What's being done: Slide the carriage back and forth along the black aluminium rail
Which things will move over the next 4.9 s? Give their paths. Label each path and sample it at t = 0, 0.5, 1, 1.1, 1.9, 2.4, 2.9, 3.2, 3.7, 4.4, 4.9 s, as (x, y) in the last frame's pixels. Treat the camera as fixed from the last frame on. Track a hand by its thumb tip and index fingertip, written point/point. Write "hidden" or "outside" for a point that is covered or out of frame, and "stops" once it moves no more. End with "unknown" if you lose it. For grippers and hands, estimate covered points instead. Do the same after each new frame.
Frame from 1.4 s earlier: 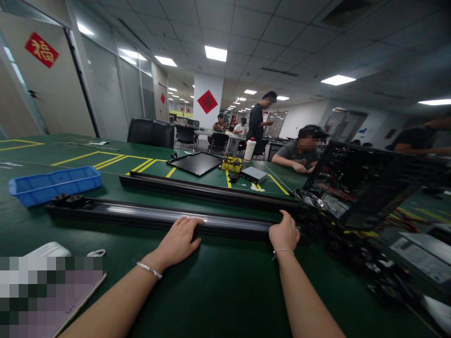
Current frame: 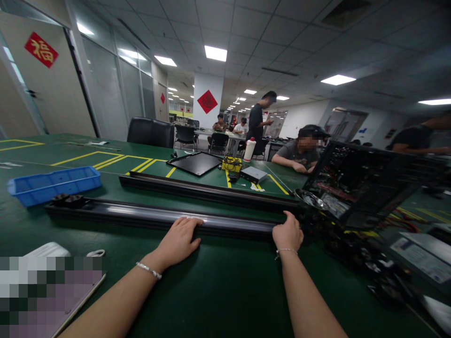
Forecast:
right hand: (284, 226)/(285, 212) (287, 226)/(289, 213) (291, 226)/(293, 215) (292, 226)/(295, 216) (297, 227)/(300, 217) (301, 227)/(305, 219) (306, 228)/(312, 222) (309, 229)/(313, 224) (322, 231)/(326, 227) (313, 224)/(344, 222) (251, 220)/(248, 215)

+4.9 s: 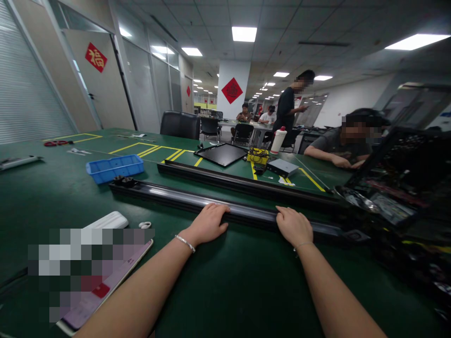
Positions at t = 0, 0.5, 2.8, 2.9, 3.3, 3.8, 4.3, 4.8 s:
left hand: (227, 225)/(230, 212) (157, 180)/(150, 167) (147, 184)/(137, 182) (146, 185)/(137, 182) (145, 183)/(136, 182) (146, 184)/(138, 183) (145, 185)/(140, 184) (143, 185)/(142, 185)

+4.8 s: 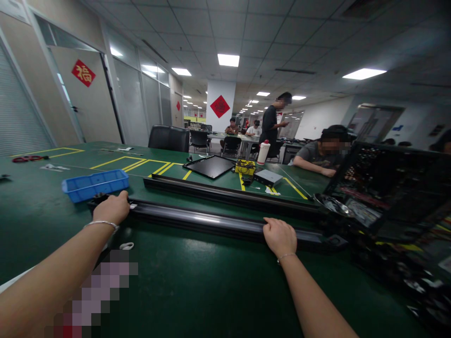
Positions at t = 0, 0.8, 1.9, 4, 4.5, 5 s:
black wheeled carriage: (106, 199) (106, 198) (109, 199) (113, 200) stops
left hand: (127, 201)/(126, 201) (128, 201)/(126, 201) (129, 202)/(120, 202) (132, 202)/(122, 202) (129, 204)/(125, 201) (125, 211)/(130, 206)

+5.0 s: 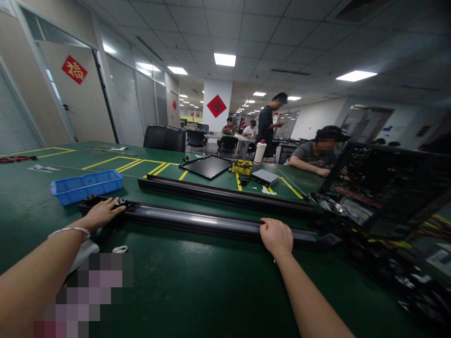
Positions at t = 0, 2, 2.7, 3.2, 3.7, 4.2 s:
black wheeled carriage: (108, 201) hidden (122, 204) (124, 205) (128, 206) (130, 206)

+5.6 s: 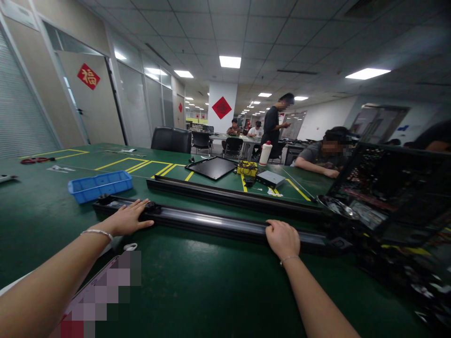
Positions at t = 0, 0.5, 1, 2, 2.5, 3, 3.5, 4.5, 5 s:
black wheeled carriage: (148, 207) (150, 207) (153, 208) (155, 208) (156, 208) (157, 209) (158, 209) (160, 209) (162, 210)

